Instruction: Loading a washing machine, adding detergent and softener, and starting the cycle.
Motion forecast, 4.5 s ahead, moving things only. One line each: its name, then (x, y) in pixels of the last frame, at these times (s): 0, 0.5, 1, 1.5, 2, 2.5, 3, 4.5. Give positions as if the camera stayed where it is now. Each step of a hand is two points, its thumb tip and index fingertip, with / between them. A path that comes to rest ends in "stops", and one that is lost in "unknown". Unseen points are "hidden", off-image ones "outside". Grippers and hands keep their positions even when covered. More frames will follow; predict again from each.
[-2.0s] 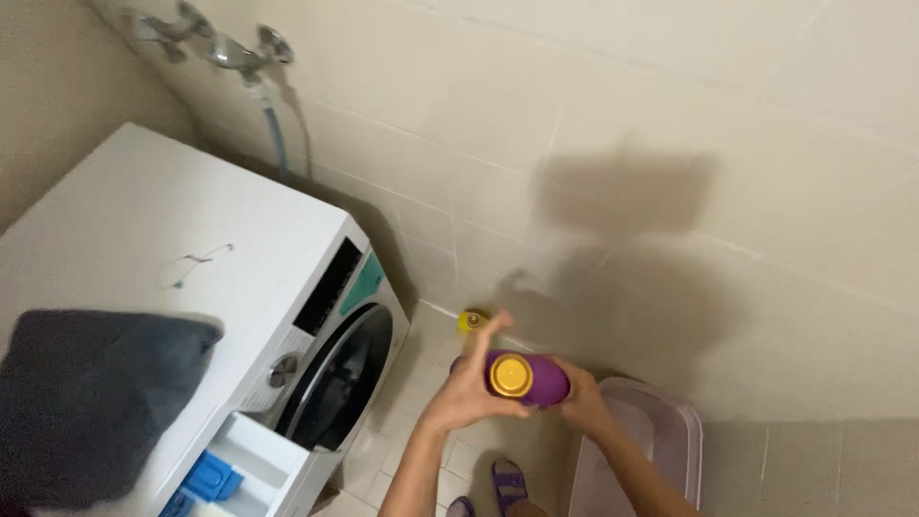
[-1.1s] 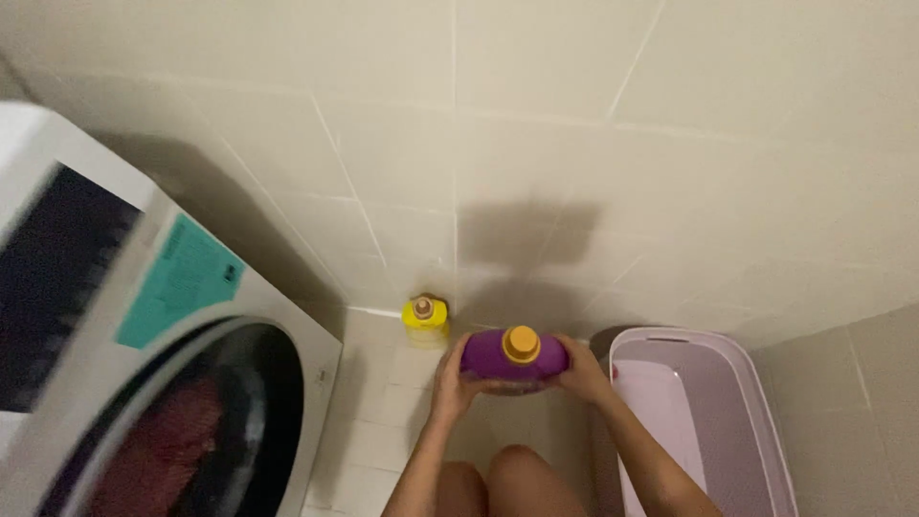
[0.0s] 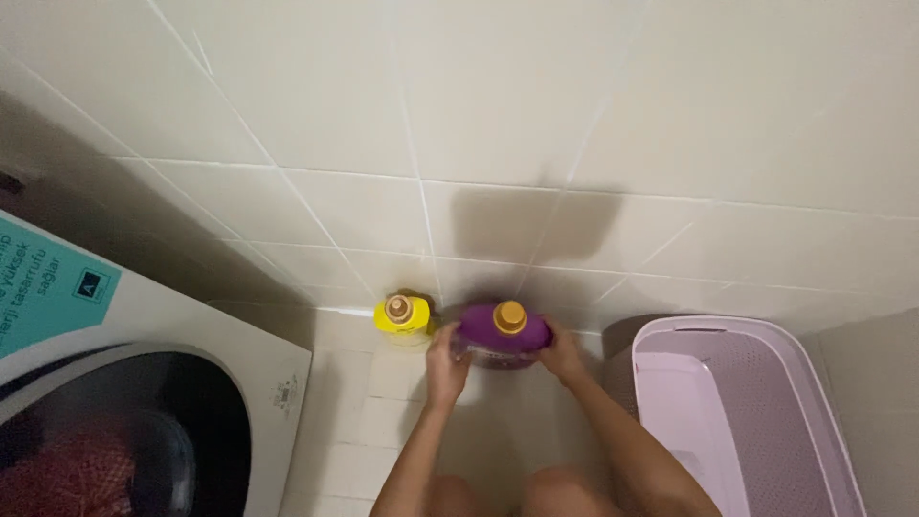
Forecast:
purple detergent bottle: (503, 335) (496, 333) (513, 351) stops
yellow softener bottle: (404, 319) (411, 319) (408, 356) (438, 467) outside outside outside outside
brown softener bottle cap: (399, 307) (397, 309) (394, 351) (400, 495) outside outside hidden outside
left hand: (471, 351)/(461, 323) (412, 320)/(376, 296) (403, 365)/(375, 340) outside unknown
right hand: (521, 356)/(531, 318) (518, 362)/(540, 320) (473, 413)/(470, 373) outside/(381, 488) unknown

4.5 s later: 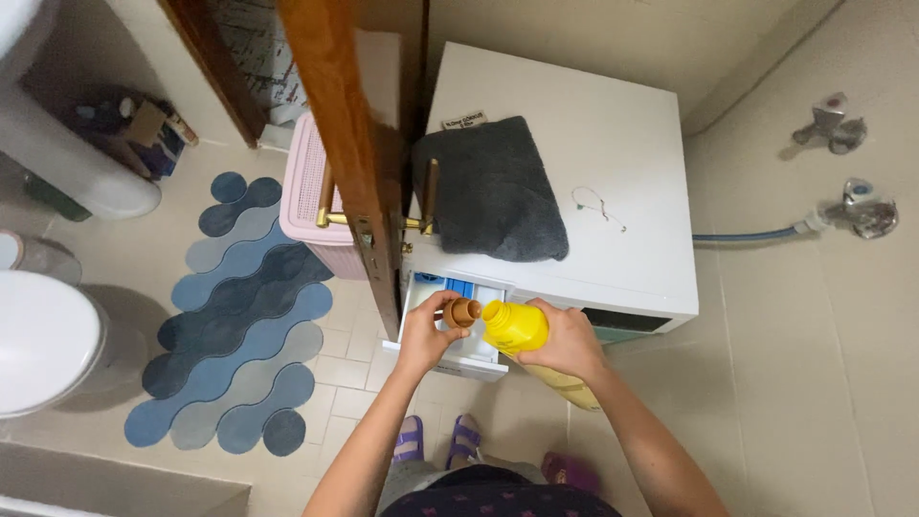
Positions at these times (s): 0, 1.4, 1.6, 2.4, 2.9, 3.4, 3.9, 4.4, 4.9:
brown softener bottle cap: (461, 312) (461, 313) (463, 314) (468, 310) (437, 303) (424, 307) (433, 301) (445, 295) (421, 289)
left hand: (469, 334)/(458, 297) (470, 334)/(461, 297) (472, 334)/(462, 298) (476, 333)/(468, 299) (437, 320)/(432, 287) (411, 307)/(418, 296) (427, 302)/(436, 287) (444, 303)/(449, 290) (431, 305)/(415, 275)
right hand: (517, 357)/(522, 309) (516, 352)/(519, 311) (517, 354)/(521, 312) (517, 351)/(521, 309) (515, 337)/(525, 291) stops

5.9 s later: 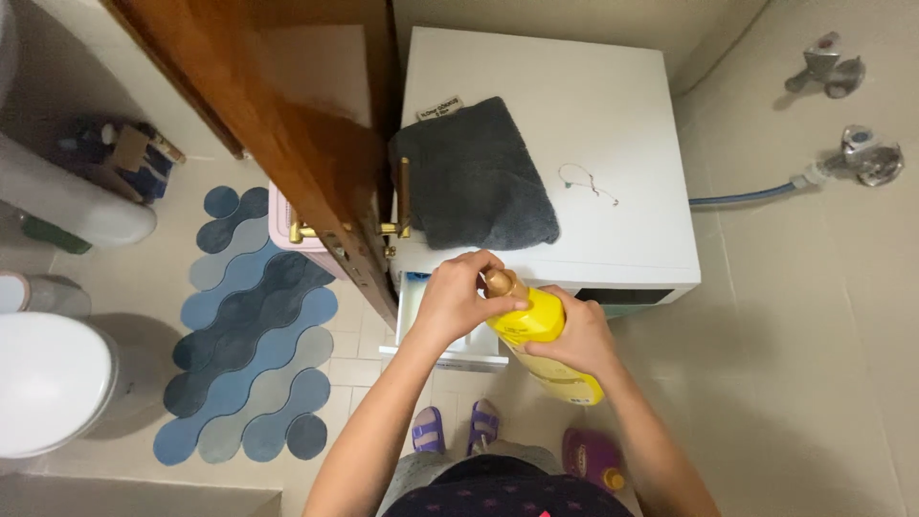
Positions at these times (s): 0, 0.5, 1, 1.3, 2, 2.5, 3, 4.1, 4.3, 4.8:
yellow softener bottle: (546, 345) (547, 349) (551, 353) (544, 355) (534, 357) (568, 360) (600, 368) (585, 385) stops
brown softener bottle cap: (500, 283) (507, 298) (516, 299) (513, 296) (531, 317) (573, 346) (609, 358) (591, 386) (596, 392) (597, 394)
left hand: (523, 307)/(500, 273) (527, 316)/(506, 253) (533, 323)/(511, 261) (531, 320)/(520, 273) (541, 345)/(528, 290) (576, 372)/(576, 333) (607, 376)/(618, 341) (577, 402)/(588, 375) (578, 408)/(591, 380) (573, 406)/(591, 387)
right hand: (524, 347)/(536, 296) (527, 354)/(540, 299) (529, 356)/(547, 303) (521, 356)/(544, 303) (517, 366)/(548, 322) (544, 366)/(579, 339) (579, 372)/(609, 356) (577, 392)/(601, 384) (577, 398)/(599, 391) (586, 399)/(604, 395)

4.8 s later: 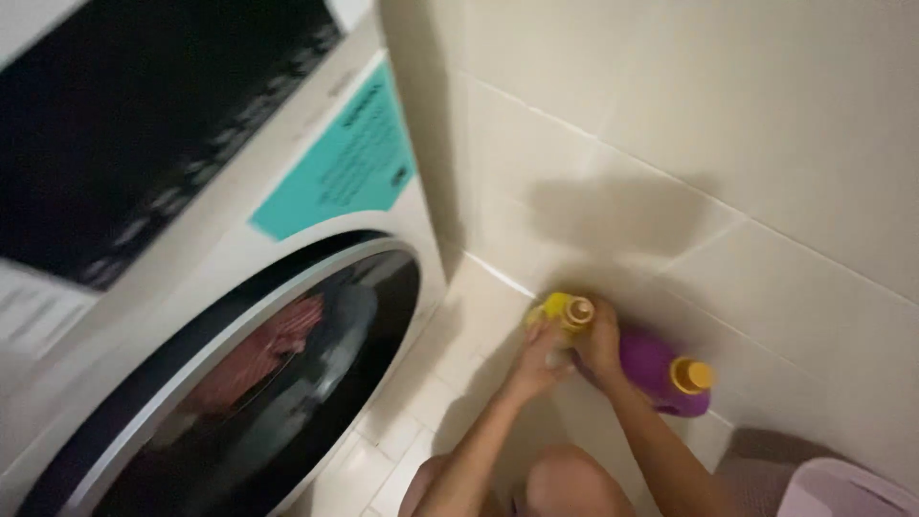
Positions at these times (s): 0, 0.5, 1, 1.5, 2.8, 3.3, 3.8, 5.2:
yellow softener bottle: (560, 322) (556, 358) stops
brown softener bottle cap: (579, 312) (575, 348) stops
left hand: (571, 366)/(563, 317) (453, 464)/(418, 389) outside unknown
right hand: (573, 330)/(586, 300) (439, 362)/(439, 319) unknown

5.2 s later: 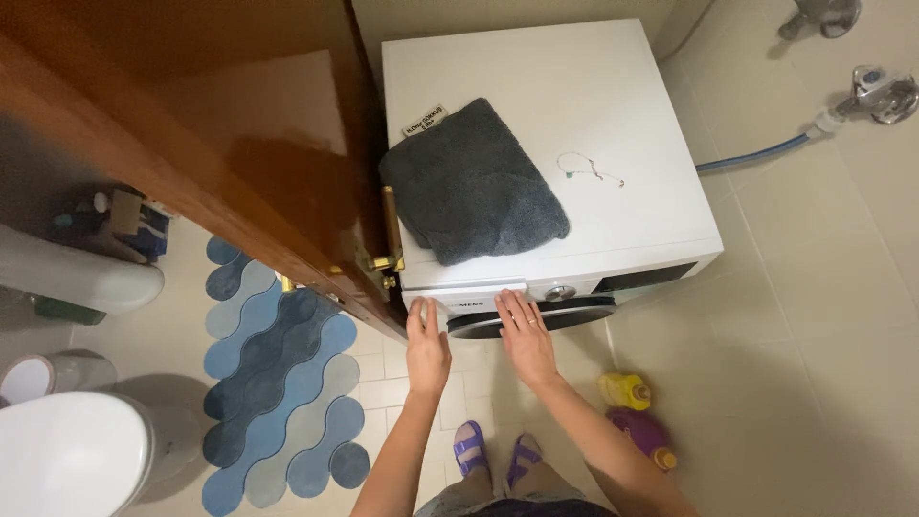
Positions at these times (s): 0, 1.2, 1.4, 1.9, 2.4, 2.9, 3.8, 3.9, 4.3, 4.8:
left hand: (440, 335)/(428, 299) (461, 342)/(438, 296) (459, 346)/(441, 296) (472, 354)/(461, 303) (474, 323)/(460, 286) (463, 279)/(442, 250) (478, 250)/(463, 225) (478, 247)/(462, 223) (501, 296)/(493, 276) (498, 278)/(495, 251)
right hand: (505, 330)/(497, 295) (504, 340)/(496, 290) (507, 342)/(499, 291) (514, 350)/(509, 309) (520, 356)/(520, 318) (521, 354)/(519, 320) (494, 260)/(493, 230) (495, 259)/(496, 231) (523, 301)/(523, 278) (522, 295)/(528, 274)

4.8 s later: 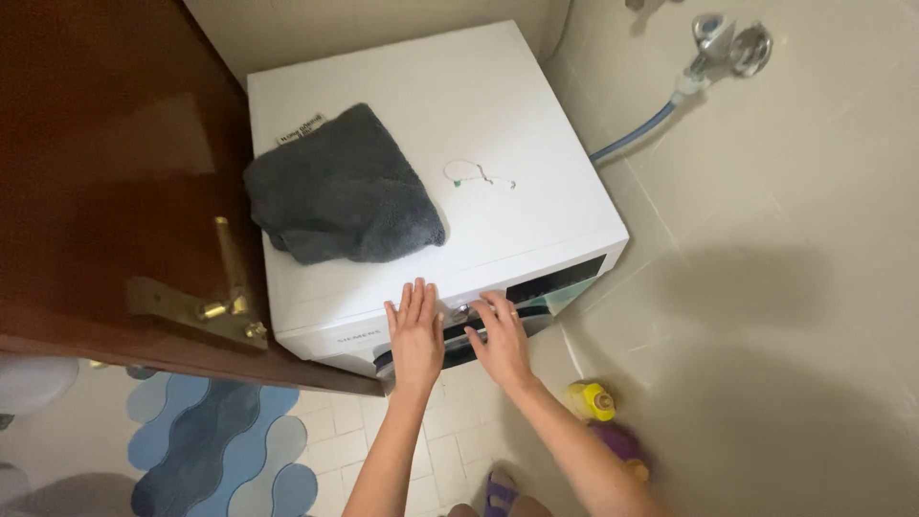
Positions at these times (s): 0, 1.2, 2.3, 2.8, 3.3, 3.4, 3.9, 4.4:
silver program dial: (462, 312) (469, 217) stops
left hand: (437, 315)/(429, 285) (428, 220)/(424, 186) stops
right hand: (469, 331)/(472, 305) (462, 232)/(482, 206) (453, 230)/(479, 203) (455, 229)/(482, 205) (454, 228)/(488, 203) (457, 228)/(485, 199) (455, 230)/(473, 200) (447, 215)/(481, 214)

